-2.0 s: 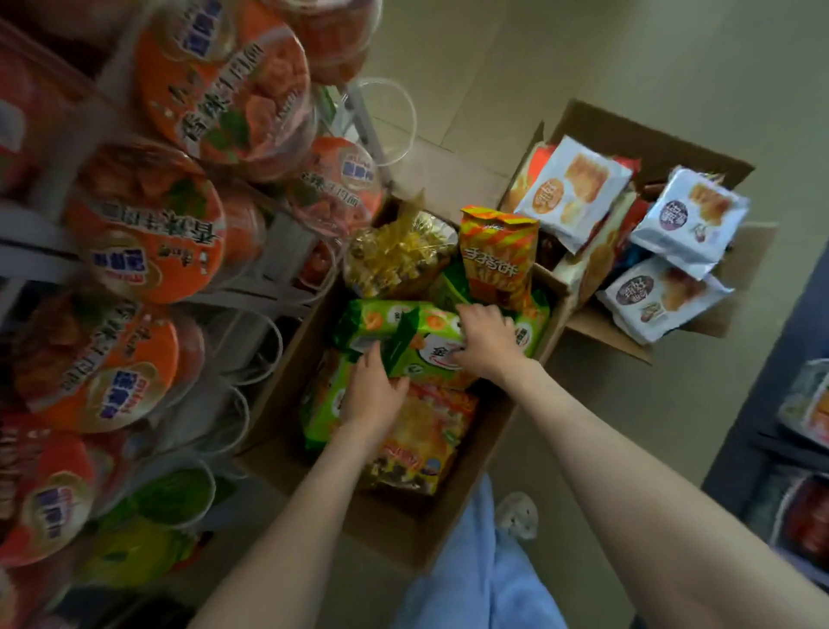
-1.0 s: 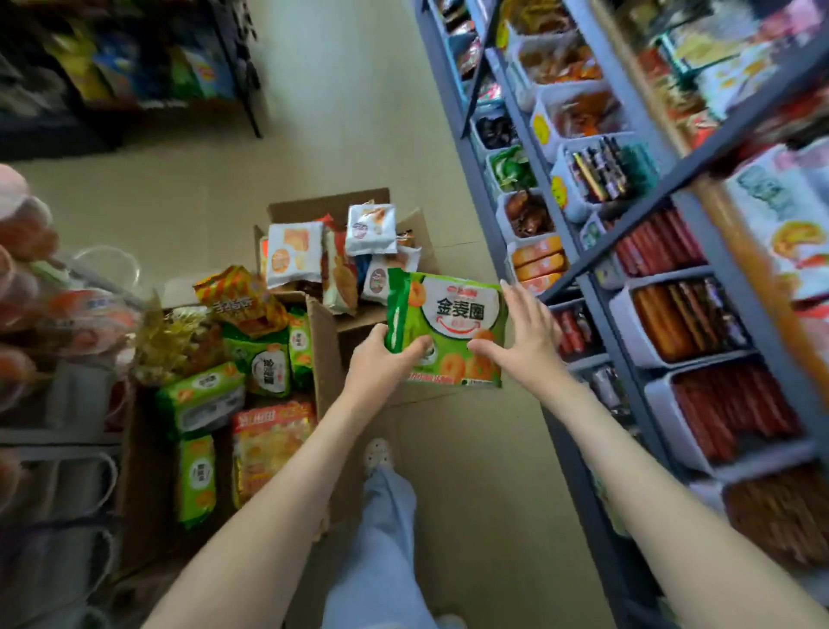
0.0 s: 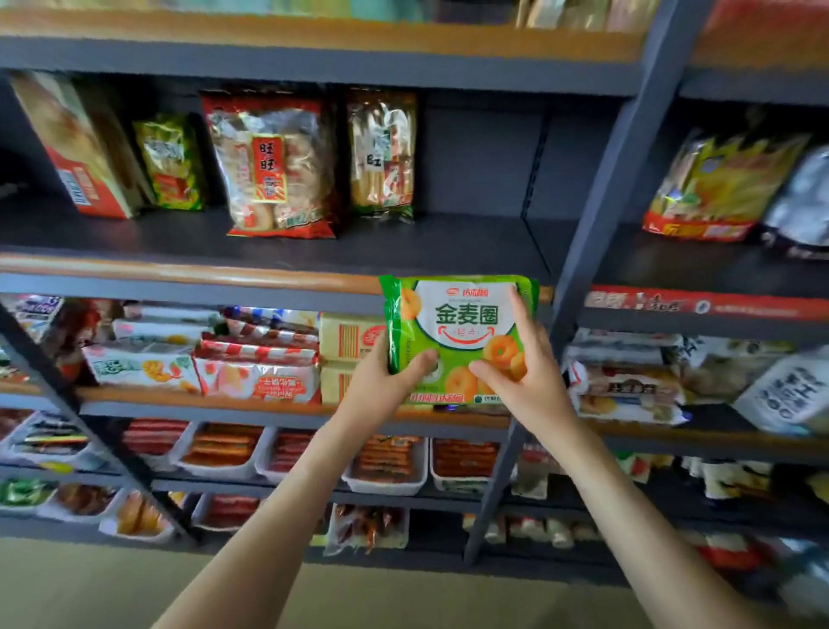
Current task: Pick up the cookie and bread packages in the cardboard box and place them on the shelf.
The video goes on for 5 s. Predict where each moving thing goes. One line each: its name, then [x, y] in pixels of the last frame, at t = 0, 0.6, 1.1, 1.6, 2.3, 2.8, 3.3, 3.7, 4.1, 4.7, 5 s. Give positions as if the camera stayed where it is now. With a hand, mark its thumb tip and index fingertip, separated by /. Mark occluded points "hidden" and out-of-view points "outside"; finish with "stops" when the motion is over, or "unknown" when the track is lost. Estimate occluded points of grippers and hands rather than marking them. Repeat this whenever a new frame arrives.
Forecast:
green ring cookie pack: [460, 340] [726, 289] [630, 219] [566, 196] [571, 195] [564, 198] stops
left hand: [436, 351]/[424, 334] [714, 303]/[680, 300] [623, 229]/[596, 229] [569, 228]/[570, 177] [578, 226]/[572, 171] [675, 262]/[668, 249] [405, 553]/[392, 541] outside outside outside outside
right hand: [472, 359]/[511, 285] [742, 316]/[825, 245] [660, 252]/[696, 174] [584, 222]/[619, 158] [610, 226]/[622, 170] [703, 268]/[695, 250] [442, 500]/[425, 485] outside outside outside outside

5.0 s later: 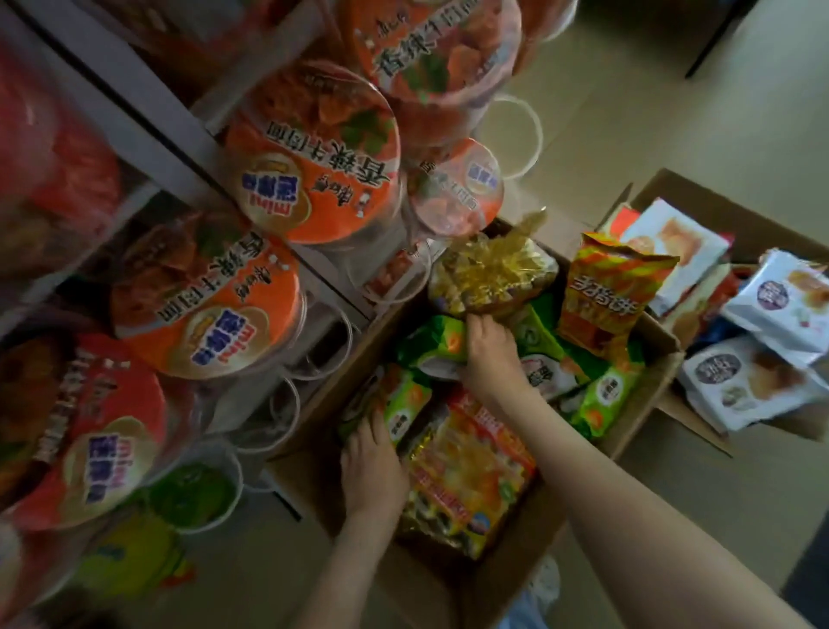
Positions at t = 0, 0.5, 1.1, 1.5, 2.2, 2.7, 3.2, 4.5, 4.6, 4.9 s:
green ring cookie pack: [440, 348] [534, 380] outside hidden hidden hidden hidden hidden hidden hidden
left hand: [403, 446]/[370, 400] [446, 359]/[464, 386] outside unknown
right hand: [456, 358]/[467, 313] [527, 416]/[549, 371] outside unknown

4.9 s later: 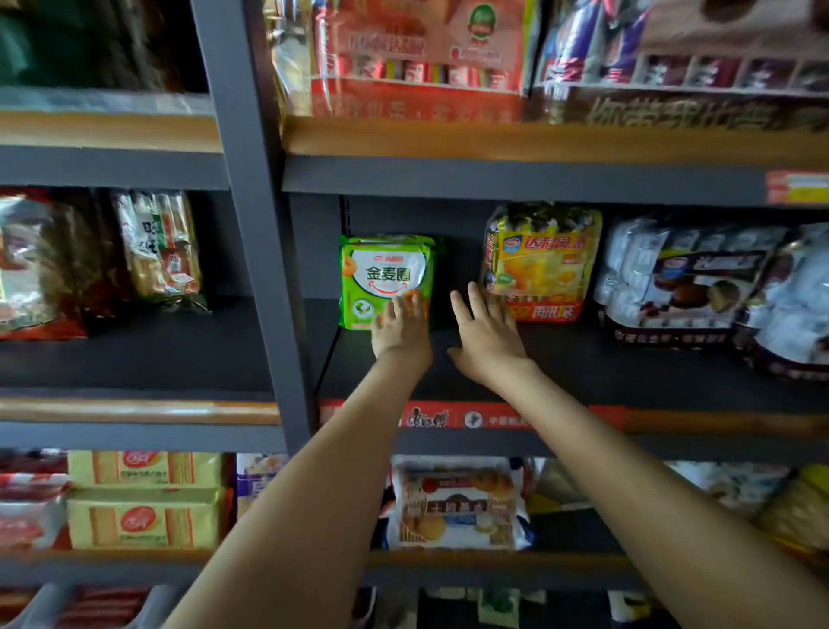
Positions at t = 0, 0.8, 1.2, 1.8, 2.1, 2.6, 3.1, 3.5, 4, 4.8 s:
green ring cookie pack: [386, 285] [387, 262] stops
left hand: [420, 339]/[409, 290] outside unknown
right hand: [451, 343]/[456, 287] outside outside unknown

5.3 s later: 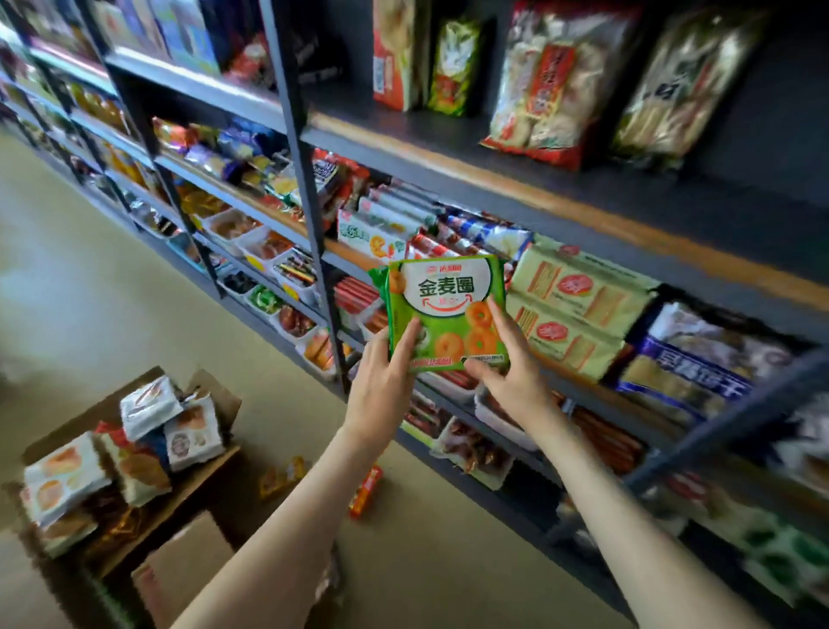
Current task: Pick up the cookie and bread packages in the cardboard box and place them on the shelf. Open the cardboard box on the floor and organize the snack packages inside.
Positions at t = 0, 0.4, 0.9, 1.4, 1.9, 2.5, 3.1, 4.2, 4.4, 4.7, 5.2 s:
green ring cookie pack: [444, 313] [730, 284] outside outside outside outside stops
open brown cardboard box: [188, 571] [188, 571] [188, 571] [188, 571] [188, 571] [188, 571] [188, 571] [216, 612] [219, 616] [214, 614] [271, 577]
left hand: [411, 376]/[414, 323] [659, 354]/[671, 283] outside outside outside outside [291, 553]/[283, 548] [271, 618]/[234, 607] [282, 623]/[245, 614] [269, 602]/[232, 600] [294, 624]/outside
right hand: [462, 355]/[488, 294] [735, 356]/outside outside outside outside outside [340, 493]/[339, 476] [270, 593]/[269, 567] [265, 602]/[257, 573] [266, 596]/[251, 577] [290, 599]/[268, 586]

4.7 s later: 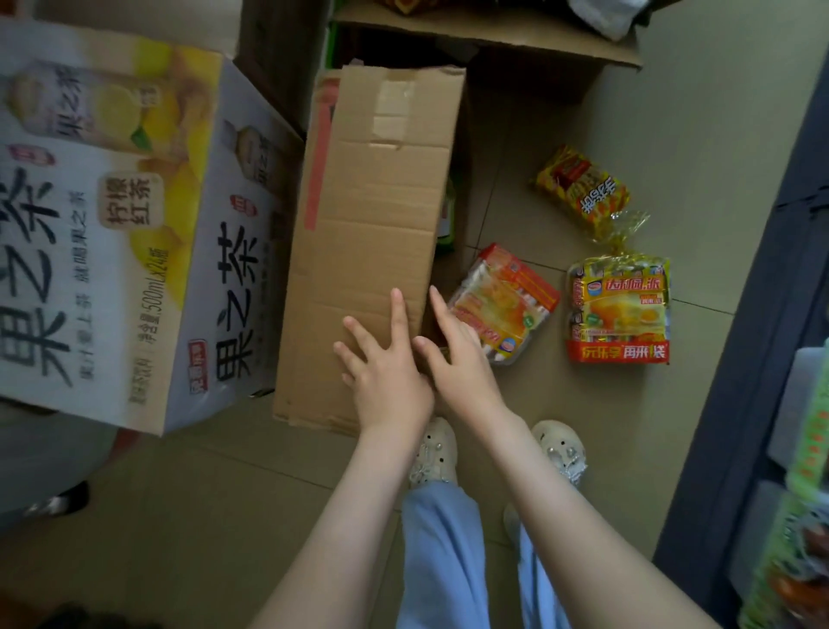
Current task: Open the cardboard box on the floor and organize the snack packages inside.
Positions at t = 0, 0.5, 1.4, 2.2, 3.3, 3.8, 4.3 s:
open brown cardboard box: [369, 249] [446, 294] [392, 299] stops
yellow and red bread bag: [503, 303] [503, 303] [503, 303] [589, 286] hidden hidden hidden
left hand: [414, 348]/[388, 286] [405, 407]/[365, 332] [539, 385]/[554, 331] [554, 357]/[564, 312] unknown
right hand: [420, 339]/[433, 287] [432, 391]/[434, 333] [568, 374]/[611, 363] [608, 353]/[622, 356] unknown

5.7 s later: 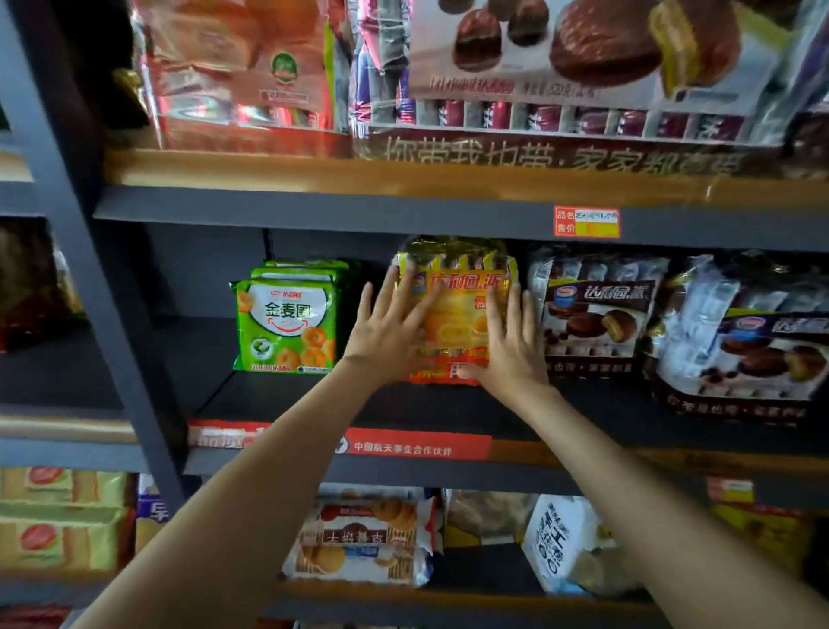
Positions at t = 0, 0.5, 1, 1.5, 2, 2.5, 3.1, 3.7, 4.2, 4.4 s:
yellow and red bread bag: [453, 318] [440, 310] [423, 325] hidden hidden hidden hidden hidden hidden hidden
left hand: [435, 354]/[435, 277] [411, 345]/[429, 282] [354, 411]/[350, 375] outside outside outside outside outside outside outside
right hand: [453, 362]/[500, 282] [471, 362]/[480, 286] [388, 414]/[405, 379] outside outside outside outside outside outside outside

